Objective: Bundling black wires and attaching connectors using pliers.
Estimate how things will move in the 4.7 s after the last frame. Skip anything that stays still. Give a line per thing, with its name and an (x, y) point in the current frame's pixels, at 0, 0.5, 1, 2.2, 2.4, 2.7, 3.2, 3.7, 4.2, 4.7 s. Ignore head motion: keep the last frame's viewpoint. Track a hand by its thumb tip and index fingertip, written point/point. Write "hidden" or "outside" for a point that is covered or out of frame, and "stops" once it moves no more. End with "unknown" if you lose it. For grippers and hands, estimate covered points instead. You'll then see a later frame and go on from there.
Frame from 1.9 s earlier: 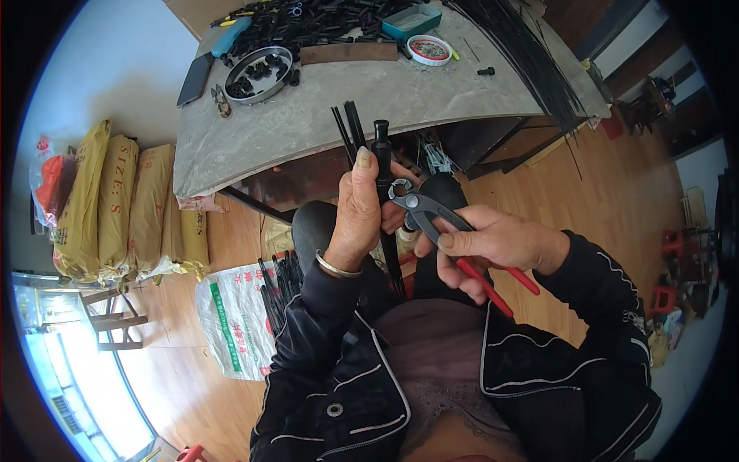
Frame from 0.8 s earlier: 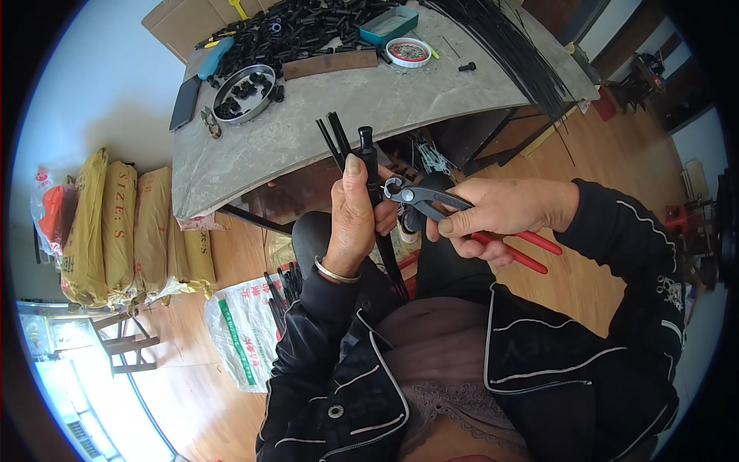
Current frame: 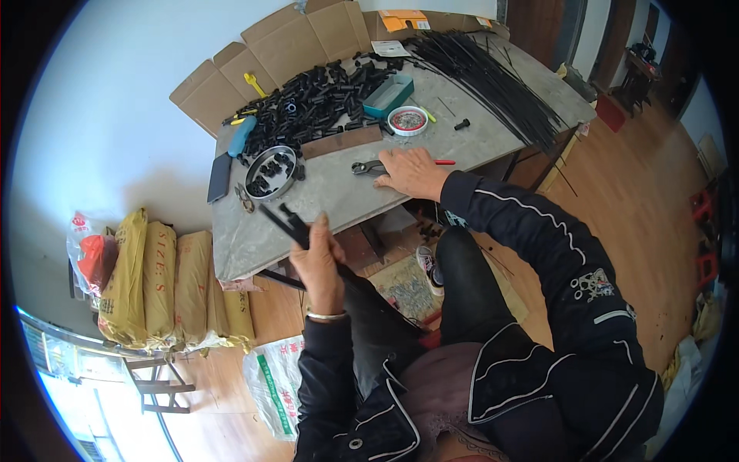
black wire bundle with connector: (329, 256) (351, 251) (467, 246) (394, 260) (387, 255) (381, 261) (376, 254) (368, 258) (373, 270) (378, 268)
small black connector cap: hidden hidden hidden hidden hidden hidden hidden (330, 211) (338, 230) (339, 226)
left hand: (319, 216)/(323, 235) (214, 245)/(233, 254) (460, 254)/(451, 236) (377, 230)/(381, 243) (362, 221)/(371, 232) (352, 219)/(363, 225) (292, 162)/(286, 166) (319, 208)/(329, 200) (324, 229)/(340, 218) (336, 230)/(340, 217)
right hand: (378, 185)/(392, 165) (415, 296)/(403, 292) (451, 250)/(451, 246) (392, 255)/(395, 256) (383, 247)/(385, 247) (375, 247)/(374, 244) (368, 242)/(367, 240) (355, 242)/(356, 243) (356, 256)/(354, 254) (353, 249)/(352, 251)

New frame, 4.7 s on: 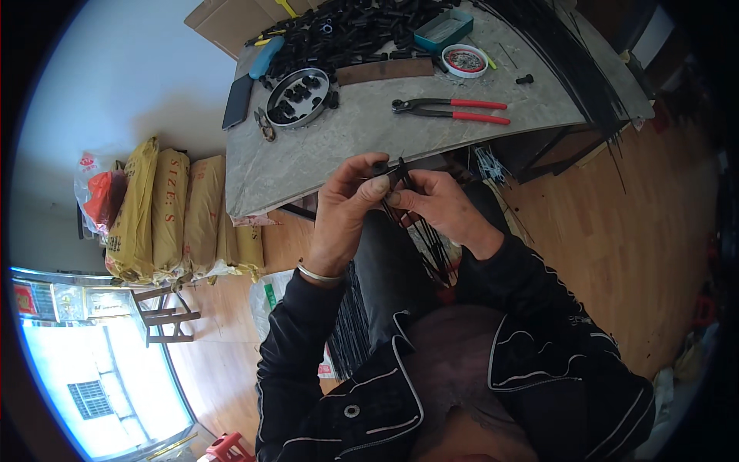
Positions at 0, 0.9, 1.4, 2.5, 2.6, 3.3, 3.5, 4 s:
black wire bundle with connector: (418, 225) (428, 227) (409, 239) (388, 238) (388, 238) (402, 240) (395, 237) (375, 245)
small black connector cap: (380, 170) (401, 179) (410, 177) (346, 194) (347, 194) (361, 207) (355, 208) (340, 207)
left hand: (377, 176)/(382, 159) (395, 196)/(402, 169) (402, 181)/(417, 160) (363, 193)/(346, 181) (365, 194)/(350, 182) (386, 226)/(389, 210) (374, 221)/(378, 210) (319, 206)/(356, 199)
right hand: (391, 198)/(389, 197) (407, 202)/(405, 209) (427, 192)/(419, 189) (385, 218)/(384, 204) (384, 219)/(383, 205) (385, 231)/(395, 232) (380, 230)/(388, 229) (374, 209)/(379, 195)

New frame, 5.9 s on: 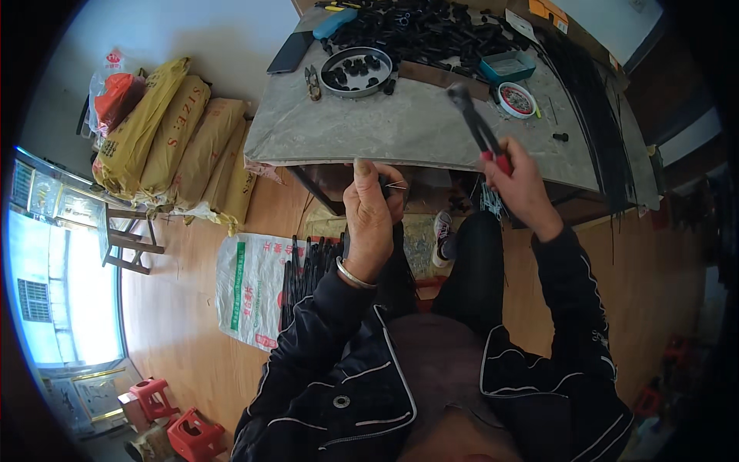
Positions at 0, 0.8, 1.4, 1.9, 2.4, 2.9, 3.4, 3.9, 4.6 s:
red-handled pliers: (479, 129) (446, 256) (444, 253) (454, 238) (449, 260) (440, 264) (452, 215) (515, 95) (524, 87)
black wire bundle with connector: (387, 208) (389, 221) (387, 226) (401, 231) (397, 239) (397, 237) (389, 222) (393, 218) (400, 222)
small black connector cap: (383, 185) (385, 199) (378, 205) (392, 211) (395, 216) (395, 212) (383, 200) (378, 191) (385, 192)
left hand: (356, 158)/(399, 185) (362, 167)/(398, 189) (350, 175)/(390, 201) (367, 184)/(407, 204) (370, 183)/(417, 214) (371, 179)/(416, 212) (355, 173)/(402, 198) (356, 164)/(400, 191) (374, 185)/(408, 177)
right hand: (488, 169)/(493, 162) (454, 274)/(445, 264) (453, 284)/(451, 282) (469, 272)/(457, 247) (455, 281)/(438, 279) (434, 268)/(435, 300) (458, 219)/(456, 204) (514, 99)/(519, 96) (510, 93)/(510, 102)

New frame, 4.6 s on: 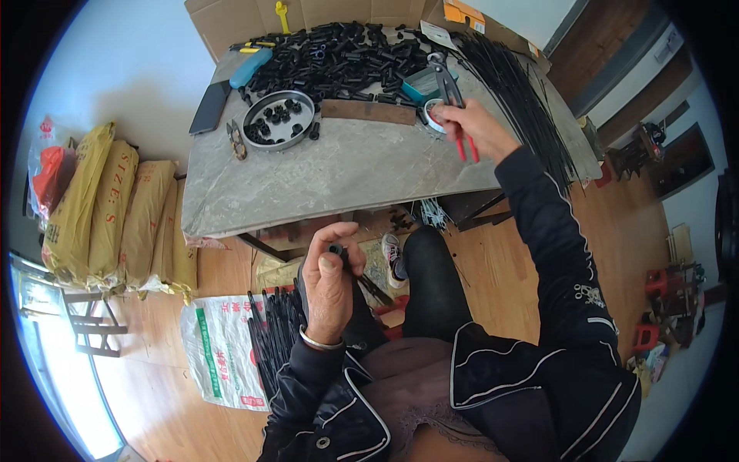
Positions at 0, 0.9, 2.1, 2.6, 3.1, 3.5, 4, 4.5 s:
red-handled pliers: (453, 102) (328, 248) (348, 240) (333, 251) (391, 305) (406, 313) (396, 276) (404, 279)
black wire bundle with connector: (358, 277) (338, 295) (336, 300) (332, 301) (337, 310) (345, 313) (342, 304) (351, 304)
small black connector cap: (336, 251) (320, 273) (320, 270) (313, 275) (326, 283) (337, 291) (332, 279) (340, 275)
left hand: (323, 249)/(355, 228) (312, 277)/(320, 249) (306, 271)/(324, 241) (287, 264)/(327, 250) (295, 258)/(353, 274) (310, 266)/(363, 280) (306, 255)/(356, 268) (314, 250)/(356, 269)
right hand: (440, 111)/(440, 119) (323, 249)/(329, 237) (328, 256)/(331, 267) (324, 272)/(323, 274) (384, 326)/(382, 328) (393, 333)/(401, 334) (403, 287)/(395, 274) (400, 300)/(406, 301)

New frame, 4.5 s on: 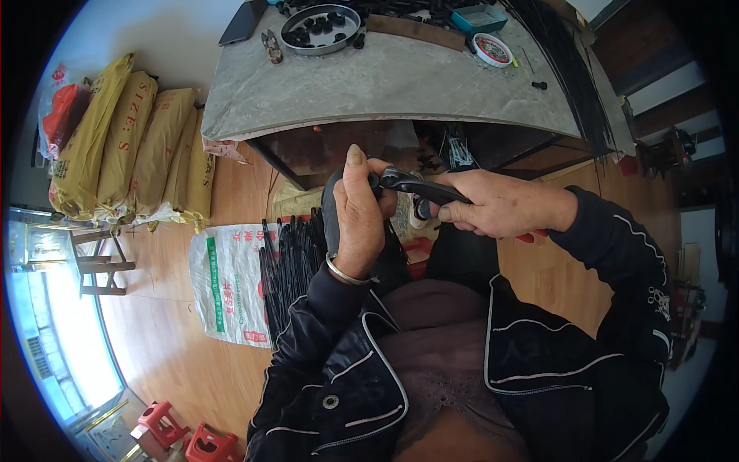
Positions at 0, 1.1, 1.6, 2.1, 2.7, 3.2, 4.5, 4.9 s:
red-handled pliers: (445, 195) (434, 71) (409, 59) (479, 72) stops
black wire bundle with connector: (383, 217) (141, 211) (270, 268) (284, 262) (282, 262) (292, 257) hidden hidden
loose bunch of black wires: hidden hidden hidden hidden (582, 77) (612, 24) outside outside
left hand: (349, 151)/(392, 179) (56, 195)/(70, 186) (285, 238)/(287, 225) (278, 239)/(258, 230) (274, 245)/(251, 232) (293, 228)/(280, 219) outside outside
right hand: (439, 216)/(445, 220) (436, 77)/(451, 65) (440, 76)/(445, 57) (557, 71)/(572, 68) (579, 70)/(586, 75) (607, 30)/(612, 39) (395, 54)/(392, 62) (465, 37)/(442, 41)

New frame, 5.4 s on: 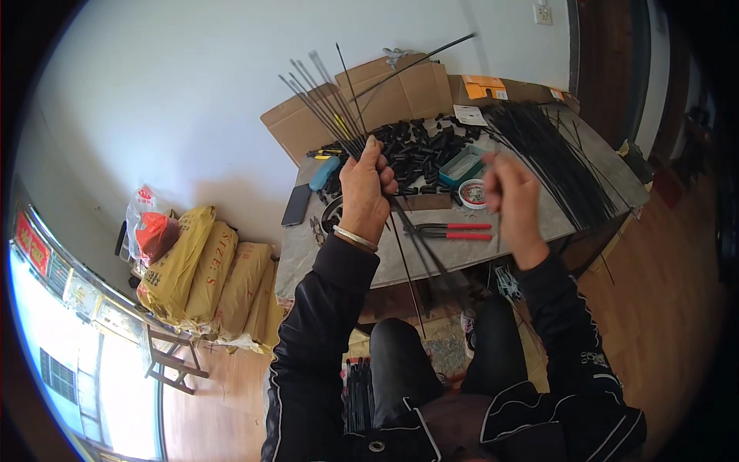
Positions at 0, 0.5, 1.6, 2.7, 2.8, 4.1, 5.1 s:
loose bunch of black wires: (375, 171) (383, 164) (383, 210) (409, 216) (410, 218) (410, 230) (413, 231)
single black wire rib: (500, 222) (564, 179) hidden hidden hidden hidden hidden
left hand: (370, 140)/(377, 146) (382, 144)/(388, 136) (388, 206)/(407, 195) (433, 249)/(419, 233) (434, 255)/(415, 229) (410, 212)/(417, 205) (416, 209)/(423, 204)
right hand: (502, 157)/(486, 160) (558, 165)/(562, 163) (467, 231)/(464, 197) (398, 185)/(387, 191) (397, 197)/(387, 203) (460, 164)/(461, 164) (426, 197)/(423, 193)

